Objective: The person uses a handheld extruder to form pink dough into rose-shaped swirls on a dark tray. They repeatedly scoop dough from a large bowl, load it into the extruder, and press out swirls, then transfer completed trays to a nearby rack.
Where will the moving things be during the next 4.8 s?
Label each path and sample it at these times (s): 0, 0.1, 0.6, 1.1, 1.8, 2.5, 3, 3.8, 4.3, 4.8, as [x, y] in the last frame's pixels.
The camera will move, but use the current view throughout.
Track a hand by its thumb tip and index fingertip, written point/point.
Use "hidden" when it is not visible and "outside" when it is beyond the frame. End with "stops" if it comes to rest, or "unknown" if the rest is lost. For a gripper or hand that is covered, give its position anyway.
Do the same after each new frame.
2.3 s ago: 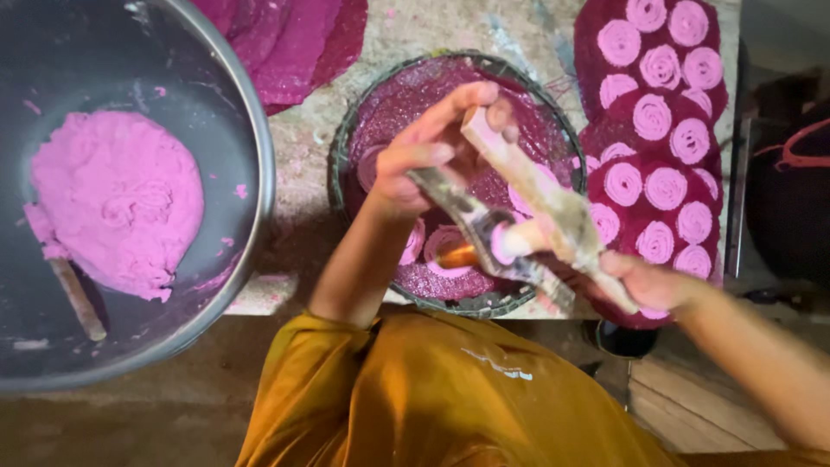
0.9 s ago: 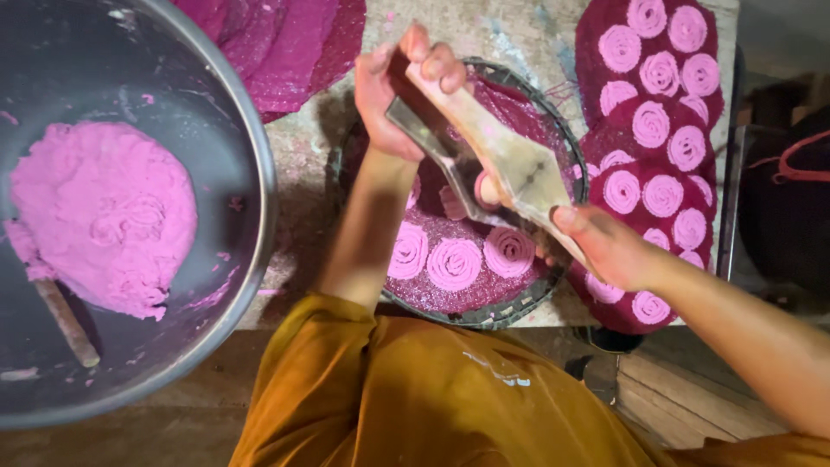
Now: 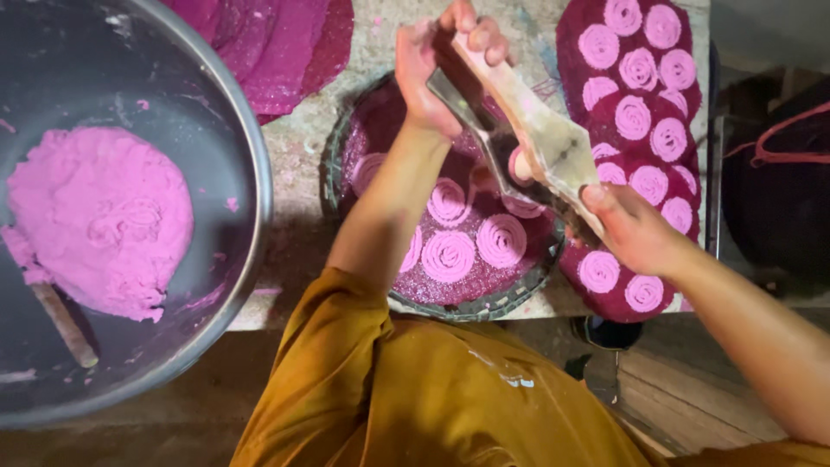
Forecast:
wooden handheld dough extruder: [532, 153] [536, 144] [567, 158] [611, 149] [495, 130] [546, 140] [589, 222] [628, 238] [633, 234] [651, 219]
round maroon mesh sheet: [447, 201] [447, 201] [447, 201] [447, 201] [447, 201] [447, 201] [447, 201] [447, 201] [447, 201] [460, 184]
left hand: [426, 22]/[460, 34] [418, 7]/[456, 20] [476, 51]/[554, 27] [531, 24]/[573, 22] outside/[417, 9] [409, 203]/[414, 192] [444, 237]/[442, 229] [456, 207]/[460, 209] [445, 227]/[465, 218] [358, 232]/[336, 188]
right hand: [590, 187]/[567, 226] [601, 185]/[563, 210] [628, 209]/[580, 224] [666, 195]/[621, 223] [563, 167]/[517, 181] [603, 203]/[540, 194] [618, 292]/[554, 249] [642, 305]/[583, 267] [646, 303]/[593, 259] [664, 288]/[601, 242]

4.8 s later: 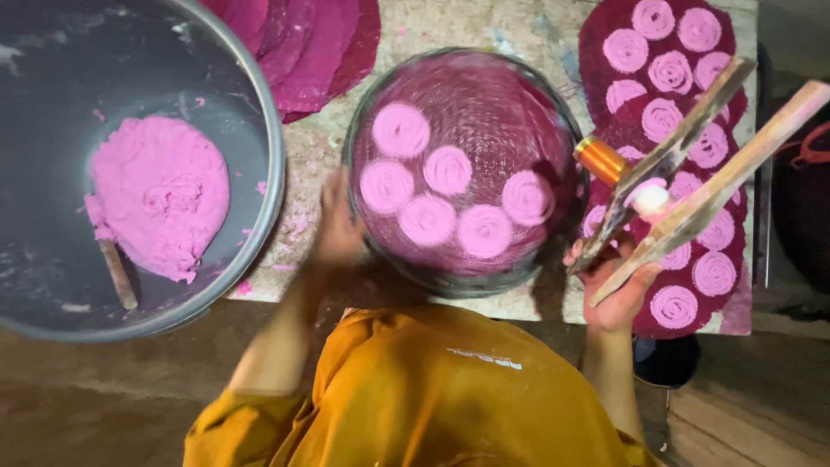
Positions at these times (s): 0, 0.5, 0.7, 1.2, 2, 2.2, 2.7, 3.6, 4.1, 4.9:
wooden handheld dough extruder: [655, 198] [632, 187] [562, 180] [455, 176] [461, 166] [447, 180] [456, 179] [492, 159] [561, 138] [595, 221]
dark round woven tray: [464, 173] [437, 181] [416, 174] stops
round maroon mesh sheet: [467, 169] [443, 176] [423, 170] stops
left hand: [365, 211]/[344, 167] [327, 197]/[303, 158] [349, 157]/[336, 109] [337, 97]/[365, 111] [325, 85]/[366, 99] [306, 91]/[345, 110] [311, 90]/[354, 108] [364, 50]/[413, 69] [468, 164]/[473, 147] [384, 216]/[391, 204]
right hand: [664, 270]/[604, 225] [646, 258]/[598, 224] [604, 226]/[547, 220] [509, 192]/[511, 226] [522, 183]/[529, 217] [511, 198]/[515, 238] [519, 197]/[517, 232] [554, 183]/[538, 207] [594, 190]/[570, 199] [611, 277]/[551, 251]

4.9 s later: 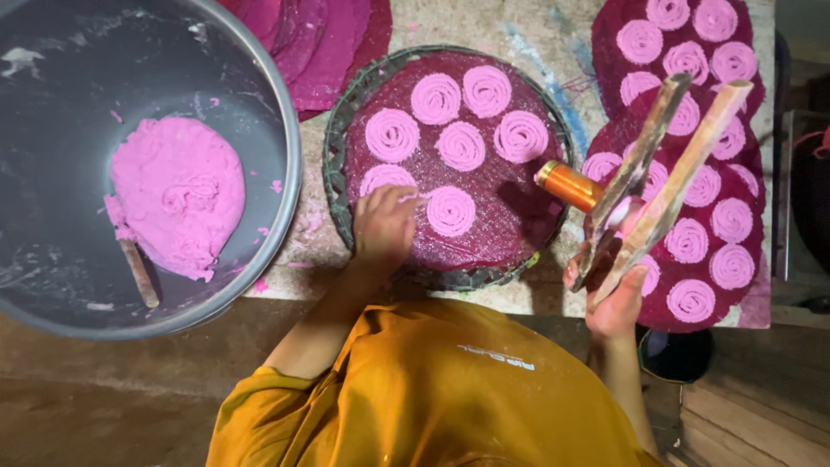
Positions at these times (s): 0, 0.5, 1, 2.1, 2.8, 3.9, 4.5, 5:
wooden handheld dough extruder: [632, 214] [634, 219] [602, 206] [547, 182] [541, 177] [580, 168] [601, 165] [662, 158]
left hand: [415, 213]/[422, 201] [421, 211]/[421, 204] [402, 206]/[414, 185] [462, 78]/[484, 104] [445, 82]/[471, 105] [481, 59]/[510, 84] [510, 48]/[532, 80] [567, 192]/[565, 189]
right hand: [651, 271]/[584, 246] [656, 281]/[592, 253] [639, 262]/[581, 254] [598, 197]/[587, 246] [592, 200]/[587, 221] [631, 187]/[629, 223] [657, 196]/[644, 211] [714, 204]/[681, 230]

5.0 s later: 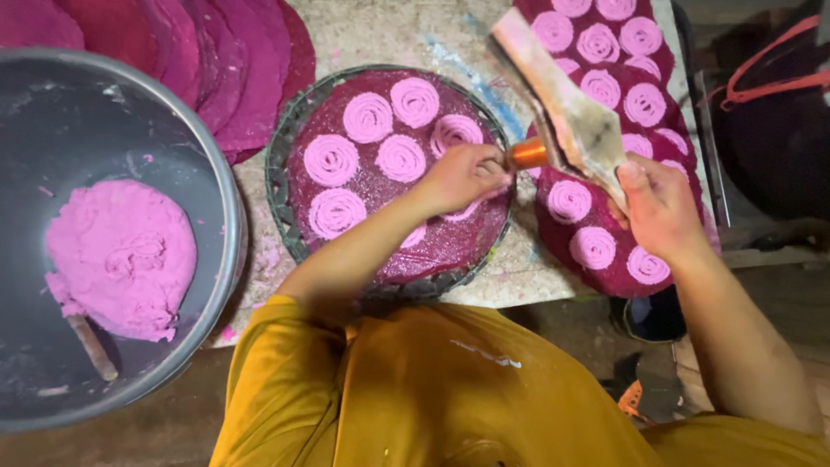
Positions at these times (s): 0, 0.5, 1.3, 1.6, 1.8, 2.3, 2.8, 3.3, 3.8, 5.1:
wooden handheld dough extruder: [580, 132] [607, 161] [601, 200] [602, 200] [607, 195] [351, 101] [149, 91] [160, 88] stops
round maroon mesh sheet: [397, 178] [397, 178] [397, 178] [397, 178] [397, 178] [397, 178] [397, 178] [374, 189] [372, 174] [597, 186]
left hand: [503, 184]/[503, 181] [470, 141]/[474, 134] [436, 161]/[431, 147] [417, 154]/[418, 138] [233, 181]/[245, 162] [15, 388]/outside [67, 405]/[88, 371] [171, 361]/[200, 344] [280, 185]/[264, 156] [526, 114]/[535, 108]
right hand: [627, 165]/[611, 195] [639, 205]/[599, 217] [623, 248]/[584, 250] [625, 246]/[582, 247] [623, 245]/[581, 245] [367, 164]/[361, 154] [162, 153]/[162, 136] [458, 174]/[467, 165] [466, 170]/[478, 149] [649, 231]/[663, 215]

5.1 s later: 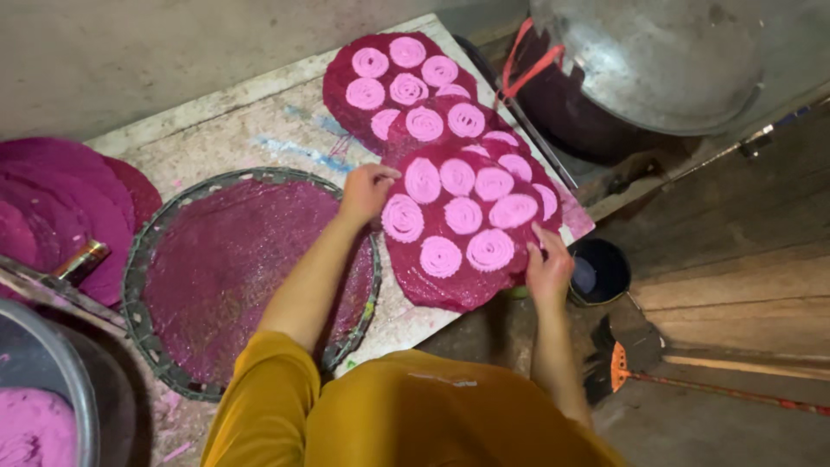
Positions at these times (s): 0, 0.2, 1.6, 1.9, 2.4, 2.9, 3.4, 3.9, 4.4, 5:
wooden handheld dough extruder: [45, 283] [45, 283] outside outside outside outside outside outside outside outside
round maroon mesh sheet: [464, 223] [467, 221] outside outside hidden hidden hidden hidden hidden hidden
left hand: [389, 181]/[395, 174] [360, 181]/[362, 165] outside outside outside outside outside outside outside outside
right hand: [530, 243]/[534, 226] [527, 238]/[532, 222] outside outside outside outside outside outside outside outside

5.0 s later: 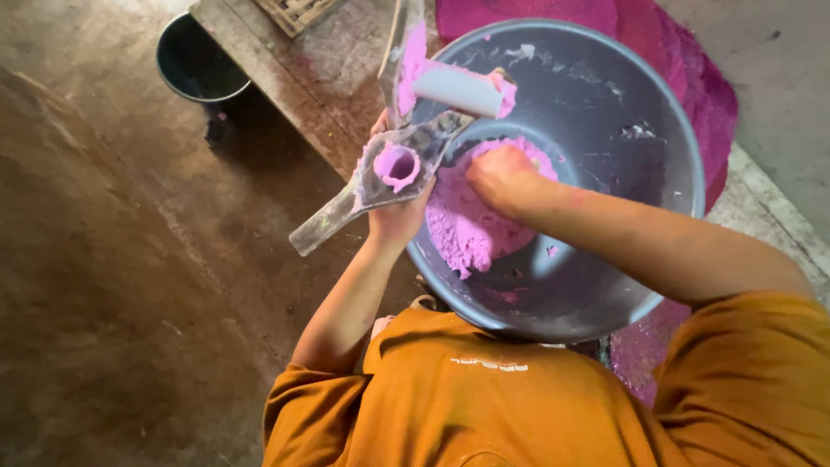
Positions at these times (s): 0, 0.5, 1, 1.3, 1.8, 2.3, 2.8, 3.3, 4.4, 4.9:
wooden handheld dough extruder: [402, 145] [409, 137] [480, 195] [494, 215] [494, 210] [480, 198] [470, 198] [458, 183] [460, 112] [482, 138]
wooden-handled dough knife: hidden hidden [640, 214] [612, 244] [619, 252] [637, 236] [610, 252] [668, 234] [533, 208] [533, 227]
small lump of pink dough: hidden hidden [520, 209] [519, 234] [536, 228] [510, 214] [494, 212] [467, 201] [478, 135] hidden
left hand: [434, 164]/[406, 122] [440, 158]/[413, 112] [501, 230]/[505, 164] [523, 253]/[520, 209] [522, 233]/[518, 180] [504, 235]/[511, 218] [497, 231]/[509, 172] [481, 198]/[480, 155] [476, 133]/[429, 68] [472, 201]/[477, 167]
right hand: [496, 187]/[498, 184] [509, 247]/[505, 240] [650, 224]/[626, 211] [573, 264]/[565, 245] [568, 254]/[568, 241] [584, 253]/[580, 241] [562, 253]/[566, 243] [632, 249]/[603, 223] [528, 211]/[524, 184] [565, 222]/[578, 153]

